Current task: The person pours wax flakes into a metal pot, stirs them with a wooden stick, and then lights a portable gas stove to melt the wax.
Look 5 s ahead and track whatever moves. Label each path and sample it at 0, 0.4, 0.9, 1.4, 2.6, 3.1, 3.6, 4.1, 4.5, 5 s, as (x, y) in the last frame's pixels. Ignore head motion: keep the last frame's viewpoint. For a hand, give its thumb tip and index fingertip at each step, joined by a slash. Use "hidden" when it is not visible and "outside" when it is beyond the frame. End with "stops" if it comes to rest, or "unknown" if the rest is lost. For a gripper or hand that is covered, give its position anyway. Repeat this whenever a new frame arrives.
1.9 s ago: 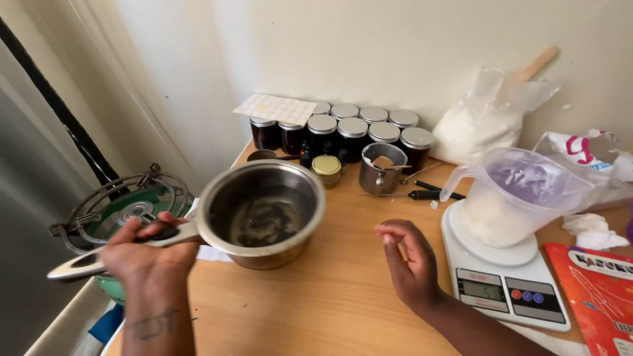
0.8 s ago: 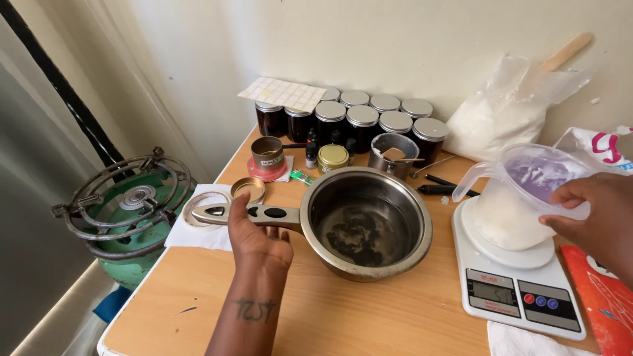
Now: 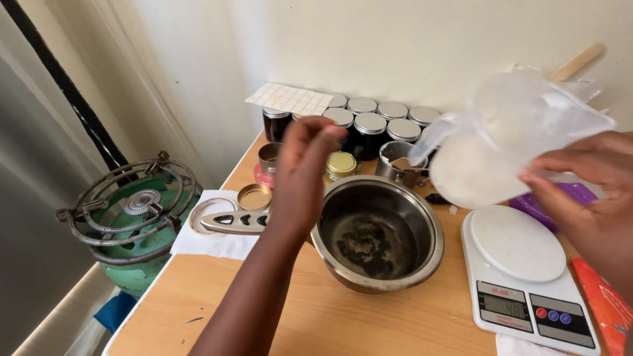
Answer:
clear plastic jug of wax flakes: (509, 138) (387, 167) (373, 205) (382, 207) (380, 214) stops
flat wooden stirring stick: hidden hidden hidden hidden (520, 128) (411, 192) (412, 207) (403, 210) (437, 209) (400, 209)
left hand: (336, 133)/(337, 128) (334, 142)/(335, 168) (335, 161)/(319, 189) (340, 167)/(323, 192) (343, 171)/(323, 198) stops
right hand: (526, 172)/(531, 165) (398, 220)/(398, 213) (391, 234)/(395, 224) (458, 168)/(453, 165) (608, 141)/(596, 140) (433, 194)/(431, 186) (422, 210)/(425, 190) (403, 212)/(411, 206) (456, 194)/(454, 189) (404, 212)/(410, 210)

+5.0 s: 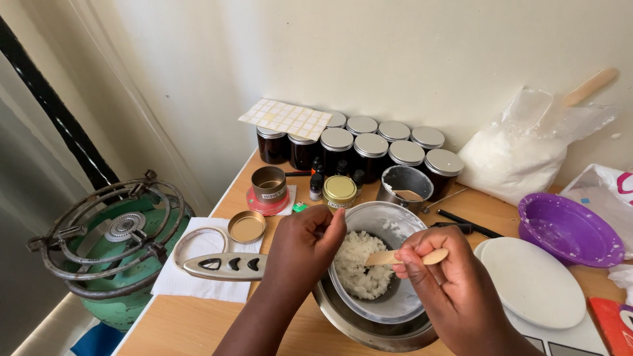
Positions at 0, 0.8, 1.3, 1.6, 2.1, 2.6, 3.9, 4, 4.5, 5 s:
flat wooden stirring stick: (405, 257) (414, 238) (438, 243) (417, 259) (407, 260) (396, 253) (397, 255) (396, 255) (397, 255) (389, 253)
right hand: (409, 261)/(415, 258) (437, 243)/(441, 234) (457, 249)/(465, 231) (421, 260)/(427, 250) (420, 269)/(422, 254) (405, 271)/(394, 259) (405, 261)/(397, 250) (405, 261)/(396, 249) (404, 264)/(395, 252) (406, 269)/(394, 264)

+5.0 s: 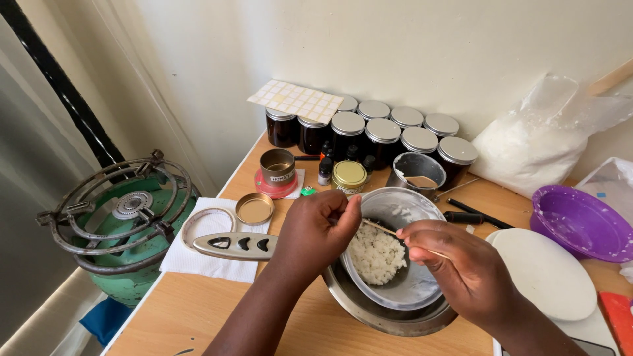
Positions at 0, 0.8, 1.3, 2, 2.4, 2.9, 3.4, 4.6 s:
flat wooden stirring stick: (405, 237) (402, 242) (410, 243) (401, 245) (406, 240) (402, 254) (410, 254) (395, 253)
right hand: (422, 254)/(408, 248) (416, 259)/(424, 228) (426, 260)/(430, 227) (402, 265)/(401, 260) (412, 254)/(405, 260) (416, 262)/(409, 270) (435, 253)/(411, 216) (415, 249)/(383, 243)

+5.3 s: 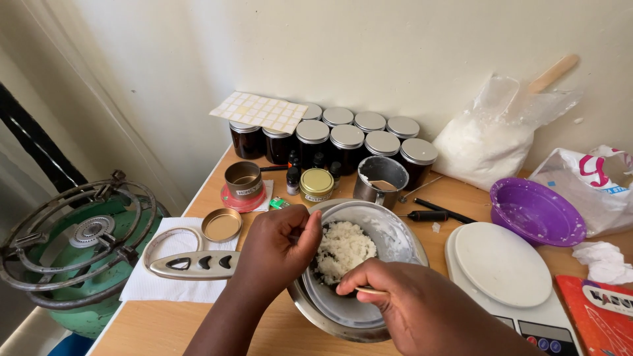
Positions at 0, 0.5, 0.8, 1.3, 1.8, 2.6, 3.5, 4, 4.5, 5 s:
flat wooden stirring stick: (360, 289) (379, 265) (365, 271) (374, 282) (367, 269) (383, 249) (402, 247) (381, 246) (381, 250) (376, 260)
right hand: (368, 297)/(345, 292) (388, 259)/(360, 264) (385, 281)/(346, 278) (407, 292)/(356, 291) (361, 277)/(358, 277) (374, 265)/(383, 260) (420, 250)/(395, 232) (382, 250)/(364, 232) (384, 253)/(369, 241) (360, 275)/(375, 260)

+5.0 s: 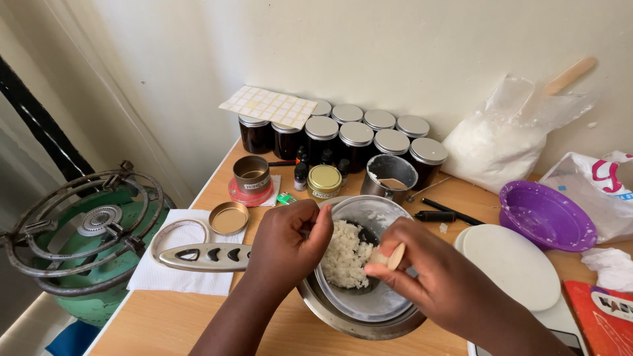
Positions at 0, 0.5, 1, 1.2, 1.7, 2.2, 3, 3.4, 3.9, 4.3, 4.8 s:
flat wooden stirring stick: (387, 258) (384, 231) (405, 248) (379, 268) (398, 257) (384, 258) (389, 247) (380, 271) (379, 276) (389, 253) (406, 226)
right hand: (371, 273)/(386, 258) (395, 238)/(381, 225) (417, 251)/(394, 237) (381, 274)/(363, 266) (418, 256)/(400, 249) (379, 265)/(369, 254) (397, 249)/(379, 231) (386, 275)/(375, 235) (390, 277)/(359, 269) (399, 264)/(376, 252) (425, 228)/(428, 222)

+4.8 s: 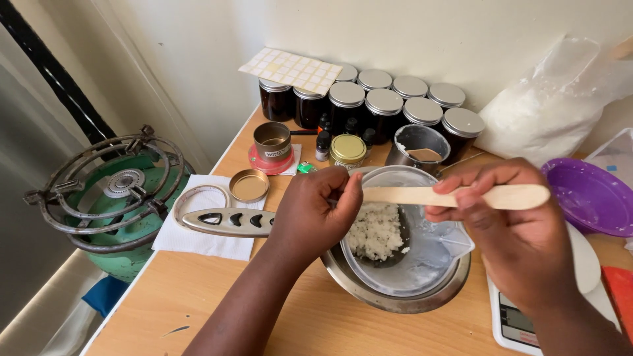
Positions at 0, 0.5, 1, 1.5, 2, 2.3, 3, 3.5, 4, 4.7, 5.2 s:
flat wooden stirring stick: (445, 197) (416, 223) (433, 229) (418, 219) (424, 244) (423, 236) (407, 227) (431, 225) (419, 210) (432, 246) (418, 238)
right hand: (468, 200)/(471, 193) (425, 225)/(428, 216) (425, 229)/(433, 228) (424, 226)/(426, 224) (411, 242)/(418, 253) (410, 234)/(418, 245) (407, 234)/(405, 230) (432, 221)/(428, 226) (417, 217)/(415, 214) (420, 247)/(428, 253) (404, 243)/(416, 248)

